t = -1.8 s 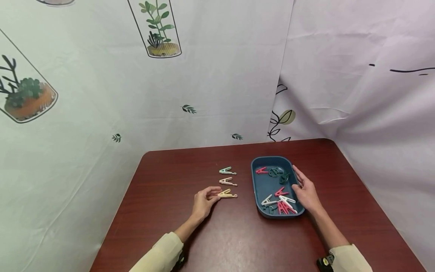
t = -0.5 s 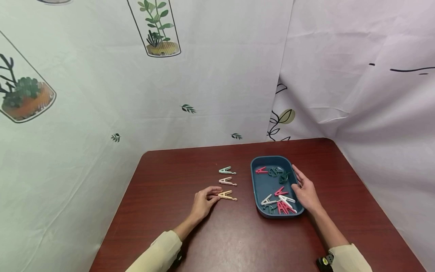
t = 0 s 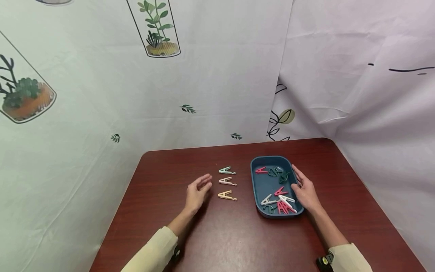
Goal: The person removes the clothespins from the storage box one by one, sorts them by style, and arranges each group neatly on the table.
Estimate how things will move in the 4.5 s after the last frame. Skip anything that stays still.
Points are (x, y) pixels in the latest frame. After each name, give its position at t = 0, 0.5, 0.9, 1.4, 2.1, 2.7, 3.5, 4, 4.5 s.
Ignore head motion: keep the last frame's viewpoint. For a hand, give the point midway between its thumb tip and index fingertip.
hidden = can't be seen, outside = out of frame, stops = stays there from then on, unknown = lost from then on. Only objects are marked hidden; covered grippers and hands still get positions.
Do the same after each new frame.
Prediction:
left hand: (208, 181) (230, 160) (261, 169) (278, 181) (284, 193) (283, 197) (287, 194) stops

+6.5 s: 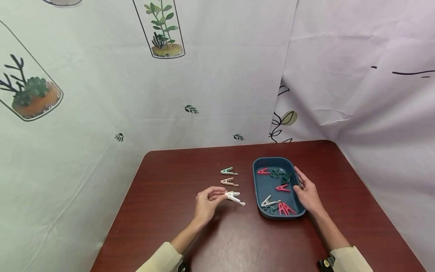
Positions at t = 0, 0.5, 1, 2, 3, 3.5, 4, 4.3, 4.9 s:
white clothespin: (234, 197) (228, 208) stops
light grey clothespin: (268, 202) (268, 202) (268, 202) (268, 202) (268, 202) (268, 202) (273, 199) (276, 197) (282, 193)
left hand: (224, 195) (218, 207) (217, 211) (218, 210) (230, 172) (262, 180) (270, 191) (272, 193) (279, 196)

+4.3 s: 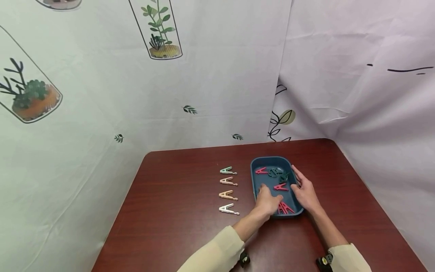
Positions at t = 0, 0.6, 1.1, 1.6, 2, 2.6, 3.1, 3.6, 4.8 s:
light grey clothespin: (275, 196) (281, 192) (283, 192) (285, 183) (286, 181) (287, 177) (277, 176) (254, 182) (230, 225)
left hand: (271, 191) (277, 195) (278, 191) (279, 184) (280, 179) (281, 177) (268, 177) (244, 184) (219, 227)

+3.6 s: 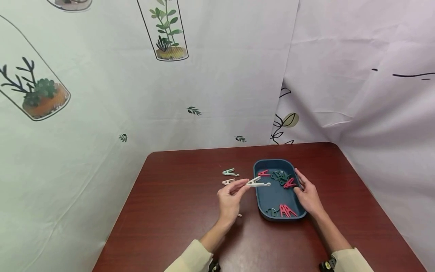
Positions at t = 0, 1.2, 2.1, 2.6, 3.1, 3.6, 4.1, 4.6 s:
light grey clothespin: (257, 183) (232, 226) stops
left hand: (247, 186) (220, 227) (220, 228) (213, 211) (235, 181) (264, 171) (283, 173) (288, 180)

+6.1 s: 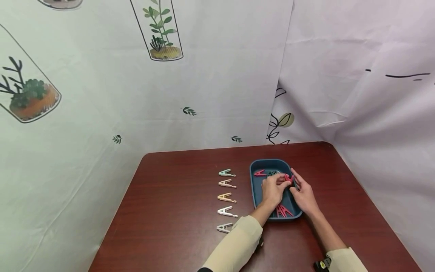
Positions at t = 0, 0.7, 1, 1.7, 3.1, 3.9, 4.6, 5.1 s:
red clothespin: (288, 179) (280, 163) (267, 156) (225, 154) (210, 175) (212, 179) stops
left hand: (290, 180) (279, 163) (264, 156) (221, 155) (203, 176) (204, 178) stops

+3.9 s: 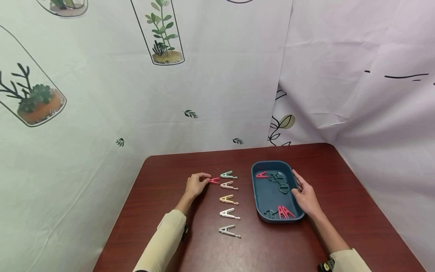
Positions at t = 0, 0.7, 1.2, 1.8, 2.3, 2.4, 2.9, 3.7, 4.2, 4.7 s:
left hand: (206, 180) (205, 181) (204, 182) (204, 166) (224, 150) (228, 150) (256, 157) (261, 174) (264, 177) (266, 179)

